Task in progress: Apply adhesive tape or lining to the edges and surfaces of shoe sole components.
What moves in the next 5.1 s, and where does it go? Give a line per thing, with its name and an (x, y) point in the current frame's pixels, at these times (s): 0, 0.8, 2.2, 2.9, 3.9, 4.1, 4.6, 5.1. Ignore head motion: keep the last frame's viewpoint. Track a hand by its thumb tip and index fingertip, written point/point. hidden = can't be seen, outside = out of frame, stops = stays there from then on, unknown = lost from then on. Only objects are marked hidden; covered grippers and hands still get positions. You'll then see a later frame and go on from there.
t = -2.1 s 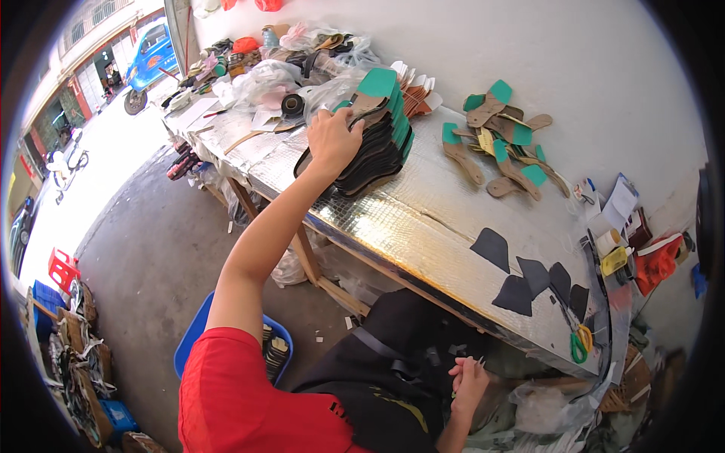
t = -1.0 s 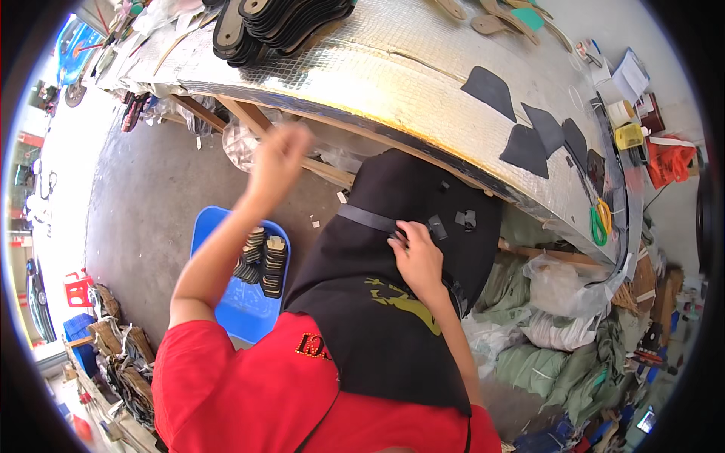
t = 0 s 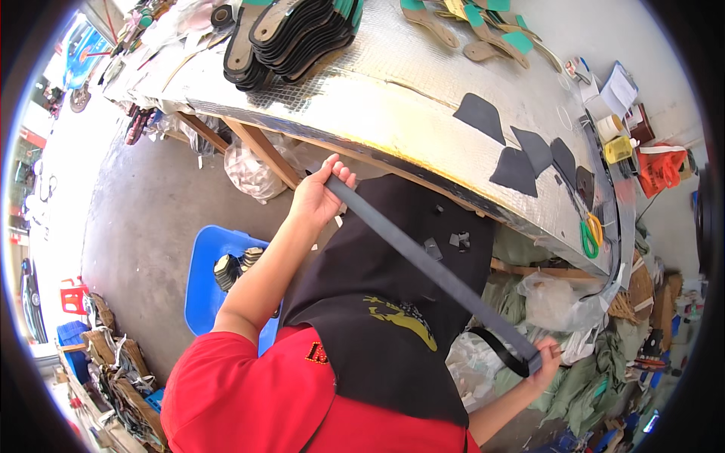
brown insole with green toe: (426, 20) (426, 20) (402, 45) (492, 231) (473, 241) (478, 243) (490, 232) (471, 209)
long black binding strip: (431, 267) (434, 195) hidden (506, 227) (473, 229) (472, 230) (487, 228) (458, 249)
small green thread snips: hidden hidden (557, 288) (509, 251) (476, 265) (475, 259) (485, 249) (475, 243)
left hand: (323, 160)/(335, 156) (420, 209)/(438, 217) (402, 56)/(401, 55) (479, 215)/(492, 202) (463, 204)/(476, 203) (467, 208)/(479, 206) (471, 221)/(476, 222) (465, 209)/(464, 213)
right hand: (542, 349)/(539, 350) (480, 272)/(470, 266) (569, 273)/(566, 267) (500, 232)/(501, 221) (465, 246)/(467, 238) (464, 248)/(459, 250) (473, 236)/(459, 242) (474, 246)/(473, 242)

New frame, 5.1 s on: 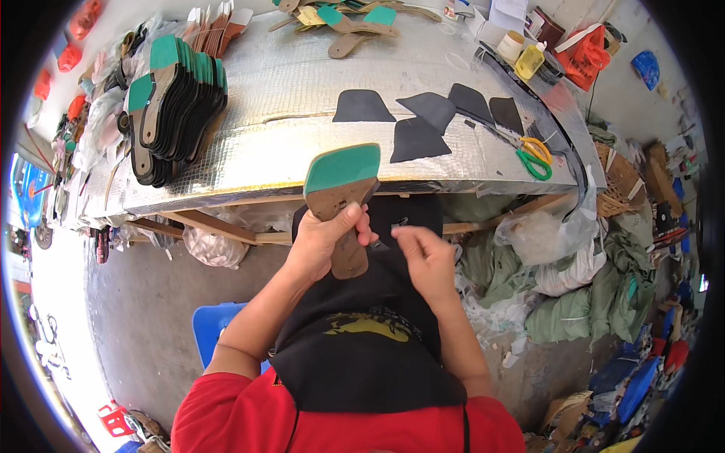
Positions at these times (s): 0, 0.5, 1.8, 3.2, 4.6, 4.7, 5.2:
brown insole with green toe: (343, 210) (364, 227) (292, 166) (349, 247) (215, 269) (230, 268) (270, 264)
long black binding strip: (377, 243) hidden (359, 190) (373, 220) (265, 254) (296, 261) (417, 266)
small green thread snips: (401, 229) (401, 217) (385, 244) (393, 227) (322, 266) (303, 281) (317, 255)
left hand: (360, 207)/(368, 209) (378, 232)/(385, 234) (302, 162)/(330, 155) (356, 194)/(373, 206) (174, 246)/(197, 244) (189, 249)/(215, 246) (228, 242)/(257, 244)
right hand: (400, 232)/(400, 228) (381, 215)/(377, 218) (378, 219)/(364, 243) (375, 225)/(373, 235) (319, 239)/(302, 256) (297, 255)/(290, 277) (305, 242)/(285, 248)

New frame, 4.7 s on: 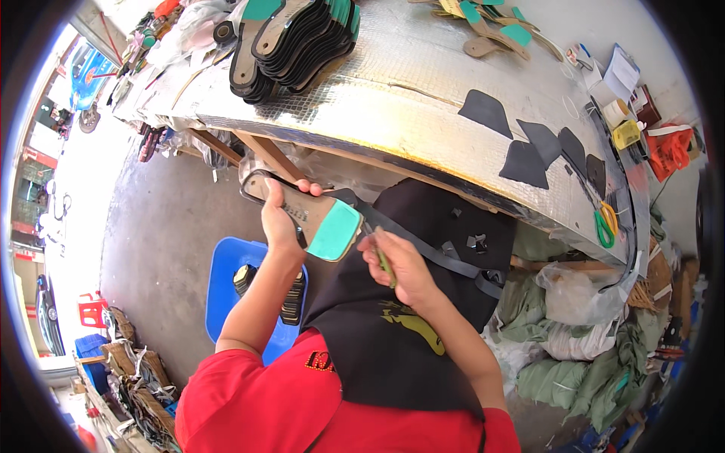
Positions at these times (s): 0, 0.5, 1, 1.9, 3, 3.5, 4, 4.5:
brown insole with green toe: (304, 213) (351, 225) (384, 233) (421, 258) (413, 238) (440, 227) (467, 232) (477, 198)
long black binding strip: (402, 234) (503, 280) stops
small green thread snips: (379, 254) (405, 234) (431, 213) (467, 219) (432, 259) (470, 258) (511, 257) (506, 227)
left hand: (266, 177)/(298, 185) (314, 186)/(346, 200) (365, 185)/(396, 214) (437, 215)/(433, 194) (419, 159)/(440, 196) (372, 141)/(425, 165) (450, 232)/(462, 236) (447, 226)/(459, 225)
right hand: (385, 227)/(365, 245) (395, 216)/(371, 215) (426, 217)/(421, 231) (448, 206)/(444, 214) (423, 242)/(425, 254) (465, 234)/(469, 225) (488, 246)/(507, 225) (476, 221)/(478, 227)

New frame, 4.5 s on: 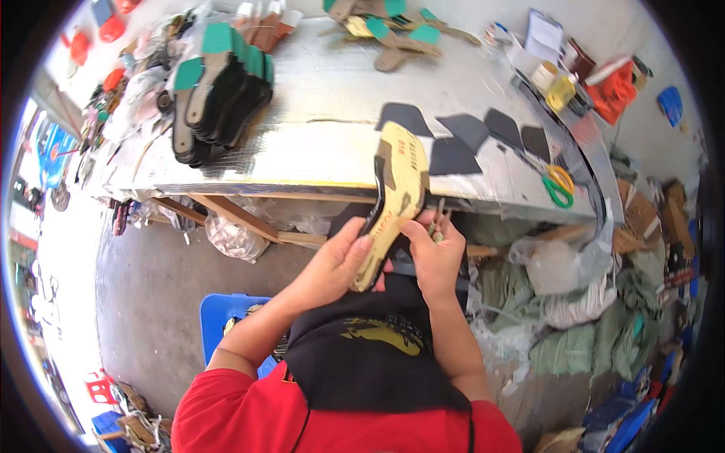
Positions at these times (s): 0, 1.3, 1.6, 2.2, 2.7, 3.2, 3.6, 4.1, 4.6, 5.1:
brown insole with green toe: (393, 204) (209, 70) stops
brown insole with green toe: (404, 51) (404, 51) (404, 51) (378, 63) (347, 78) stops
brown insole with green toe: (400, 41) (400, 41) (400, 41) (400, 41) (347, 67) (318, 25) (367, 168) (390, 237) stops
long black binding strip: (404, 268) (394, 262) (349, 253) (345, 257) (334, 248) (389, 185) (459, 172) (434, 208) (426, 210) (424, 221)
small green thread snips: (437, 222) (328, 252) (376, 277) (357, 286) (340, 271) (419, 215) (466, 215) (444, 246) (434, 248) (430, 253)
left hand: (371, 237)/(387, 233) (280, 97)/(274, 82) (374, 72)/(367, 67) (359, 80)/(348, 69) (353, 59)/(333, 60) (315, 26)/(304, 24) (346, 168)/(366, 137) (393, 205)/(407, 191) (386, 207)/(400, 201) (393, 209)/(409, 200)
right hand: (405, 225)/(410, 230) (340, 252)/(343, 241) (369, 285)/(374, 279) (363, 287)/(370, 285) (341, 272)/(354, 266) (392, 228)/(389, 225) (450, 203)/(441, 199) (430, 233)/(430, 221) (418, 235)/(418, 222) (416, 246)/(409, 243)

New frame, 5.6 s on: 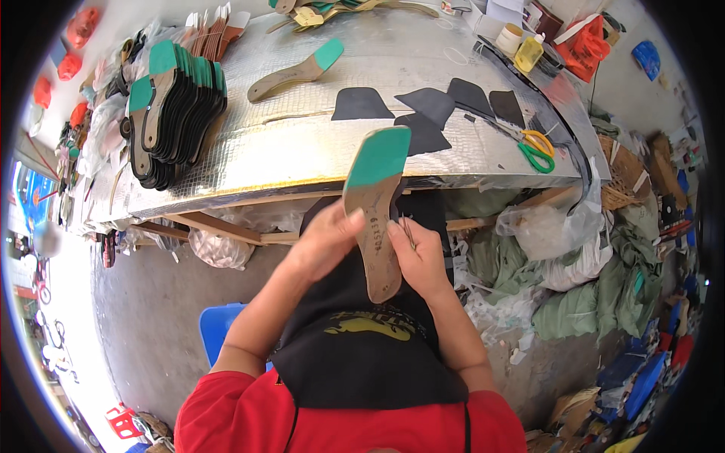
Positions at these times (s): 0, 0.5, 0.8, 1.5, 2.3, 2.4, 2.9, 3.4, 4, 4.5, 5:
brown insole with green toe: (375, 211) (342, 207) (366, 227) (358, 204) (324, 174) (318, 174) (383, 223) (350, 246) (343, 238) (325, 235) (279, 249)
long black binding strip: (395, 210) (375, 234) (384, 299) (366, 208) (387, 265) (395, 264) (377, 206) (385, 204) (374, 215) (368, 240) (359, 245)
small green thread snips: (408, 234) (410, 220) (411, 212) (396, 231) (331, 283) (343, 275) (417, 228) (368, 240) (402, 235) (395, 241) (361, 253)
left hand: (366, 210)/(383, 206) (363, 213)/(370, 214) (379, 234)/(385, 239) (360, 211)/(369, 209) (329, 162)/(342, 162) (321, 154)/(338, 150) (368, 232)/(359, 215) (369, 203)/(370, 212) (344, 177)/(366, 190) (327, 173)/(342, 188) (287, 198)/(317, 230)
right hand: (387, 228)/(392, 244) (396, 240)/(394, 231) (389, 206)/(377, 203) (373, 235)/(372, 225) (331, 275)/(338, 266) (336, 259)/(342, 256) (415, 223)/(404, 208) (371, 235)/(381, 218) (382, 229)/(372, 236) (373, 245)/(369, 262) (349, 254)/(346, 255)

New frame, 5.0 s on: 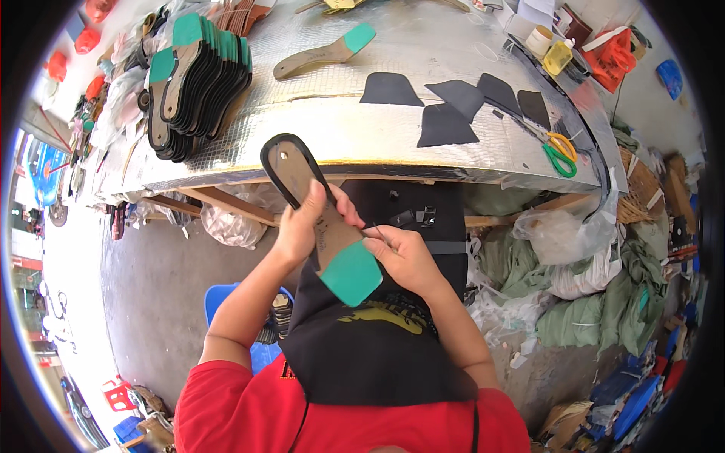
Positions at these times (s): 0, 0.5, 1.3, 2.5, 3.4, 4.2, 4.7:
brown insole with green toe: (322, 221) (278, 235) (298, 247) (347, 263) (352, 259) (353, 239) (398, 220)
long black binding strip: (379, 231) (381, 227) (432, 241) stops
small green thread snips: (382, 239) (352, 266) (355, 218) hidden (372, 205) hidden hidden
left hand: (312, 176)/(339, 212) (249, 198)/(276, 212) (261, 215)/(303, 231) (337, 178)/(357, 187) (332, 185)/(352, 188) (331, 207)/(356, 209) (328, 175)/(394, 209)
right hand: (370, 240)/(366, 240) (350, 239)/(338, 258) (346, 214)/(340, 234) (360, 240)/(365, 241) (361, 201)/(365, 200) (371, 251)/(373, 250) (457, 197)/(458, 176)

